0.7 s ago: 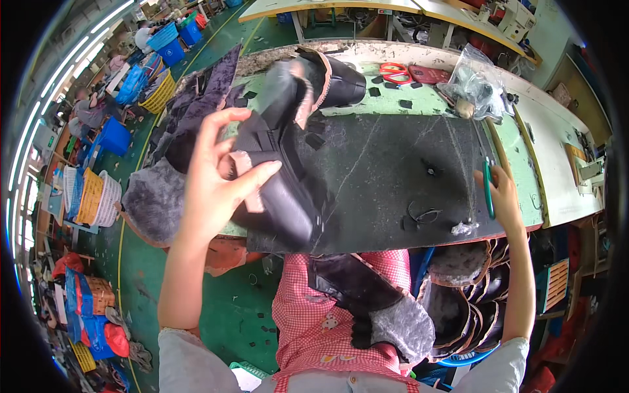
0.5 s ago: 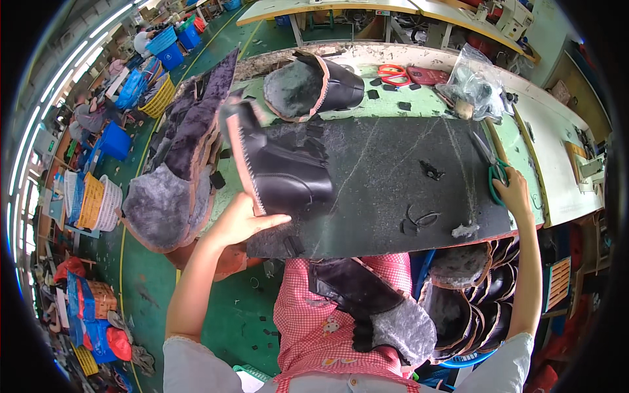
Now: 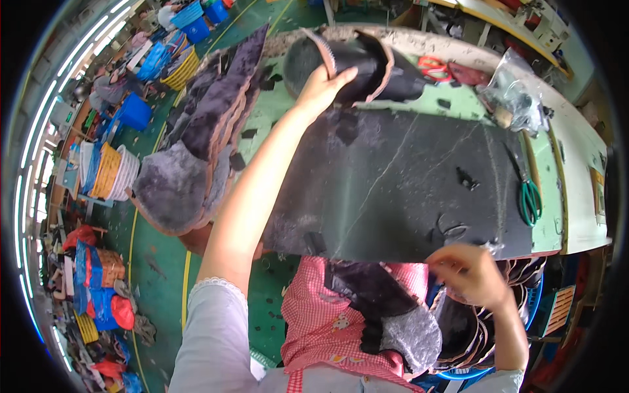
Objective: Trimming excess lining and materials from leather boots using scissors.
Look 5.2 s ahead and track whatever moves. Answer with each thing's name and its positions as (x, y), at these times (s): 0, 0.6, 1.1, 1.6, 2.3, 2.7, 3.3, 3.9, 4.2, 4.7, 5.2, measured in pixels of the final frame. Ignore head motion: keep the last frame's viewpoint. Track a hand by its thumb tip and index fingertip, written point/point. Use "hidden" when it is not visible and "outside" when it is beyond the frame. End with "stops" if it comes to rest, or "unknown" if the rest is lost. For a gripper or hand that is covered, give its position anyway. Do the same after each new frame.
black leather boot upper with fur lining: (385, 309) (389, 311) (393, 304) (401, 302) (399, 303) (403, 305) (408, 304) (412, 306) (410, 306) (410, 297) (396, 296)
small black zipper slider: hidden hidden hidden (479, 177) (414, 306) (411, 299) hidden hidden hidden hidden hidden
left hand: (354, 71)/(342, 62) (329, 329)/(342, 295) (359, 296)/(351, 277) (356, 298)/(369, 287) (379, 301)/(382, 295) (397, 301)/(396, 299) (400, 291)/(397, 288) (404, 286)/(400, 286) (401, 285)/(397, 284) (394, 291)/(391, 290) (383, 293)/(388, 289)
right hand: (442, 271)/(437, 257) (342, 286)/(338, 277) (481, 196)/(482, 179) (484, 183)/(486, 177) (418, 303)/(416, 292) (414, 301)/(418, 291) (434, 322)/(440, 321) (437, 327)/(442, 320) (435, 330)/(438, 324) (412, 323)/(420, 316) (397, 310)/(407, 296)

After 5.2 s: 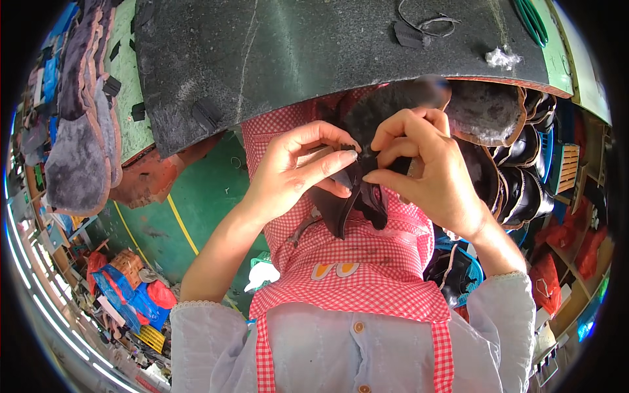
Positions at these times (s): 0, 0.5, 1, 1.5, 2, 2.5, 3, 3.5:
left hand: (347, 154)/(353, 145) (350, 158)/(360, 149) (348, 159)/(355, 152) (353, 158)/(357, 156) (358, 161)/(360, 158) (364, 175)/(358, 176) (357, 156)/(355, 168) unknown
right hand: (380, 176)/(387, 150) (383, 180)/(389, 153) (380, 176)/(388, 151) (379, 173)/(393, 150) (379, 175)/(394, 153) (377, 190)/(384, 170) (369, 211)/(358, 201) (262, 226)/(266, 108)

